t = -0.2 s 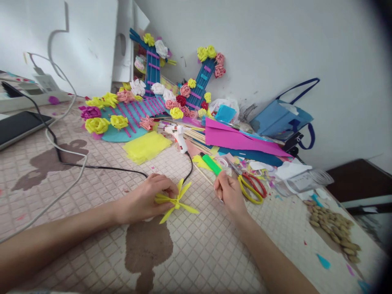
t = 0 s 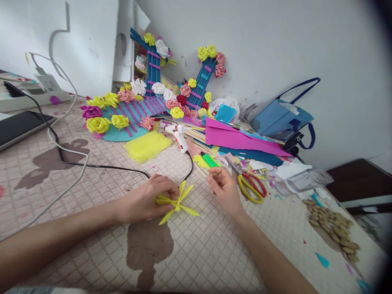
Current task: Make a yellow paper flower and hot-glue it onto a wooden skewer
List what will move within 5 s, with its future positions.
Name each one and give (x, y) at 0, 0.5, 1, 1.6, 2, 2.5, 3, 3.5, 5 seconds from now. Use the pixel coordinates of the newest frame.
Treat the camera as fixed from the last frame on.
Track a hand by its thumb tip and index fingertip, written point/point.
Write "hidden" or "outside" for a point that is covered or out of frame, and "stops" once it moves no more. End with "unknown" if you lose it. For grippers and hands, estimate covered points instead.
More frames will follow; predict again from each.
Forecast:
left hand: (171, 205)/(175, 201) (171, 205)/(179, 198) (177, 202)/(182, 193) (166, 216)/(168, 217) (164, 186)/(168, 189) (162, 188)/(166, 193) (157, 177)/(161, 181) (158, 171)/(162, 175) (188, 173)/(179, 176)
right hand: (209, 177)/(208, 174) (194, 193)/(189, 186) (196, 195)/(188, 188) (193, 199)/(193, 200) (199, 183)/(200, 184) (182, 148)/(184, 144) (180, 142)/(180, 142) (182, 143)/(182, 142) (204, 168)/(185, 172)

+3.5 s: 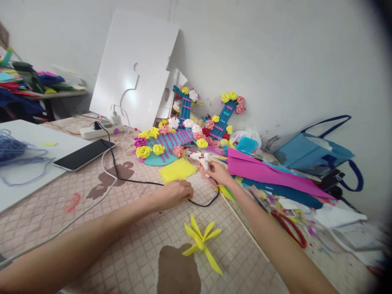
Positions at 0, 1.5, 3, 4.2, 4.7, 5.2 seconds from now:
wooden skewer: (241, 222) hidden (234, 206) (221, 207) (228, 212) (232, 217)
left hand: (187, 197)/(190, 201) (217, 204)/(208, 205) (202, 191)/(204, 191) (209, 200)/(206, 204) (210, 203)/(209, 206) (221, 215)/(214, 222)
right hand: (206, 171)/(207, 169) (235, 201)/(215, 202) (238, 213)/(238, 214) (223, 215)/(223, 214) (217, 215)/(216, 218) (216, 217)/(223, 227)

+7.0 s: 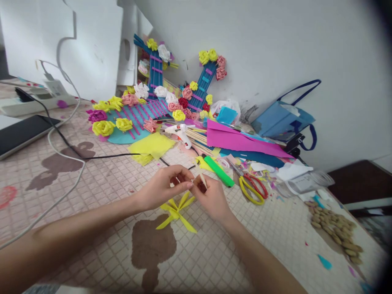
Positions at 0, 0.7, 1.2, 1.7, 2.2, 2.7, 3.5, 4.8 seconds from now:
yellow paper flower: (176, 213) (176, 213) (176, 213) (176, 213) (176, 213) (176, 213) (181, 181) (181, 180)
wooden skewer: (204, 181) (207, 182) (202, 186) (204, 185) (202, 178) (193, 189) (205, 177) (188, 179)
left hand: (193, 184)/(193, 182) (179, 160)/(171, 173) (190, 183)/(184, 191) (173, 159)/(169, 168) (183, 168)/(180, 177) (171, 160)/(167, 164) (176, 182)/(169, 181) (176, 185)/(175, 179)
right hand: (188, 185)/(196, 191) (189, 186)/(195, 191) (189, 189)/(195, 197) (189, 187)/(193, 195) (190, 187)/(191, 170) (191, 194)/(184, 195) (201, 180)/(201, 187) (189, 185)/(189, 181)

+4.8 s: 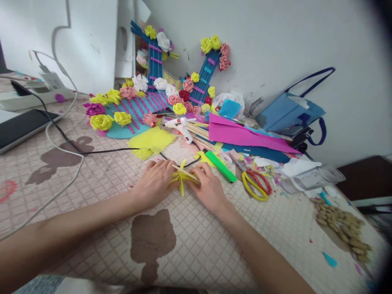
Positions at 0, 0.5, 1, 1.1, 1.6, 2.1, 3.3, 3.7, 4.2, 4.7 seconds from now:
wooden skewer: (189, 175) (190, 176) (192, 192) (192, 191) (198, 195) (198, 196) (200, 198) (201, 199) hidden hidden
left hand: (176, 181)/(175, 174) (175, 178)/(171, 184) (176, 183)/(174, 184) (175, 184)/(174, 184) (172, 186)/(172, 182) (178, 203)/(182, 202) (182, 199)/(185, 199) (183, 199)/(182, 203) (183, 196)/(182, 200) (181, 195)/(180, 200)
right hand: (190, 180)/(189, 176) (190, 181)/(189, 181) (193, 196)/(189, 191) (195, 194)/(190, 189) (192, 199)/(188, 198) (192, 199)/(187, 199) stops

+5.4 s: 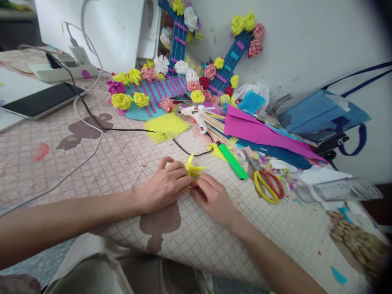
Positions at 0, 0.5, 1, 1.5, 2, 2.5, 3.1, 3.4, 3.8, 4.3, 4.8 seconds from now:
yellow paper flower: (190, 170) (189, 171) (190, 173) (190, 173) (189, 174) (189, 176) (188, 178) (188, 179) (190, 179) (190, 182) (189, 183)
wooden skewer: hidden (199, 187) (202, 188) (205, 189) (205, 188) (205, 187) (204, 188) (196, 187) (204, 188) (197, 187) (207, 191)
right hand: (195, 189)/(192, 191) (193, 187)/(192, 190) (196, 189)/(190, 187) (193, 188)/(188, 187) (193, 187)/(188, 185) (192, 187)/(188, 187) (192, 187)/(189, 188) (191, 192)/(195, 196) (188, 197)/(190, 203) (193, 195)/(193, 191) (194, 189)/(191, 192)

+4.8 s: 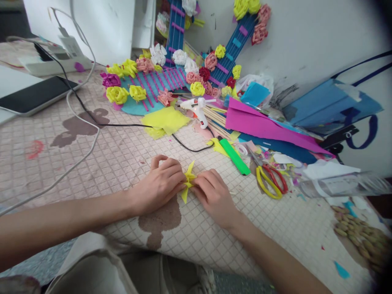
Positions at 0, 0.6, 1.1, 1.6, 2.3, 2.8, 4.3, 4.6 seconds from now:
wooden skewer: (207, 188) (198, 188) (207, 186) (198, 186) (208, 191) hidden (215, 189) (225, 168)
right hand: (194, 186)/(191, 188) (192, 191)/(197, 195) (189, 196)/(193, 203) (198, 189)/(193, 186) (194, 190)/(194, 196) (194, 189)/(192, 189) (236, 191)/(238, 195) (234, 176)/(235, 180)

